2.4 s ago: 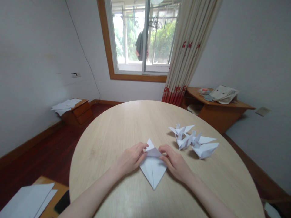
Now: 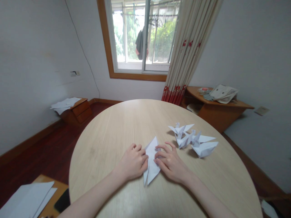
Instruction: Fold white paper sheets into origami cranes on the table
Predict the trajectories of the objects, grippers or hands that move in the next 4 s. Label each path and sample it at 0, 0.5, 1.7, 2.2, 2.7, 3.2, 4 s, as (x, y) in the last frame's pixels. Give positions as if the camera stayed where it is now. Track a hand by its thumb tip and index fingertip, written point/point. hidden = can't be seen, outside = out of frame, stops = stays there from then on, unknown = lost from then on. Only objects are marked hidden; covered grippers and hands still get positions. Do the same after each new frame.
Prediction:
left hand: (148, 159)/(146, 161) (148, 160)/(145, 161) (149, 164)/(150, 156) (148, 168)/(151, 155) (148, 162)/(148, 160) (154, 168)/(147, 163) (147, 168)/(147, 161)
right hand: (156, 159)/(155, 167) (158, 157)/(157, 166) (166, 166)/(158, 168) (165, 165)/(158, 167) (156, 162)/(158, 167) stops

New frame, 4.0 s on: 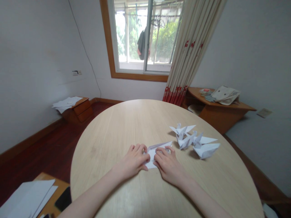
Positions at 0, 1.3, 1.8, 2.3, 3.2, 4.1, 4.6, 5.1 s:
left hand: (148, 168)/(148, 162) (149, 169)/(154, 161) (145, 161)/(153, 159) (143, 159)/(150, 159) (149, 169)/(153, 165) (140, 167)/(146, 158) (146, 165)/(145, 166) (144, 157)/(145, 160)
right hand: (156, 161)/(155, 163) (161, 158)/(155, 157) (161, 159)/(157, 159) (159, 161)/(155, 160) (159, 162)/(153, 159) (164, 160)/(161, 160) (158, 162)/(155, 163) (157, 156)/(156, 161)

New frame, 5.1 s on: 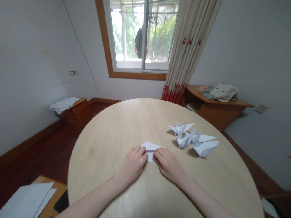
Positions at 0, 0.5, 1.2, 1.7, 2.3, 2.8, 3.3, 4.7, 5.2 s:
left hand: (143, 157)/(144, 160) (142, 156)/(149, 147) (145, 159)/(148, 149) (148, 160)/(149, 149) (147, 163)/(151, 156) (150, 159)/(150, 161) (147, 157)/(147, 157) (143, 160)/(149, 156) (147, 160)/(156, 159)
right hand: (156, 156)/(155, 161) (156, 156)/(149, 146) (155, 158)/(147, 148) (153, 158)/(149, 147) (153, 163)/(149, 149) (153, 160)/(149, 155) (154, 157)/(151, 155) (158, 160)/(151, 153) (157, 160)/(151, 157)

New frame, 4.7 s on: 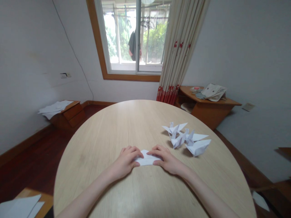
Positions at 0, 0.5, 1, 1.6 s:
left hand: (138, 163)/(143, 159) (141, 163)/(151, 161) (145, 167)/(149, 163) (143, 164)/(146, 160)

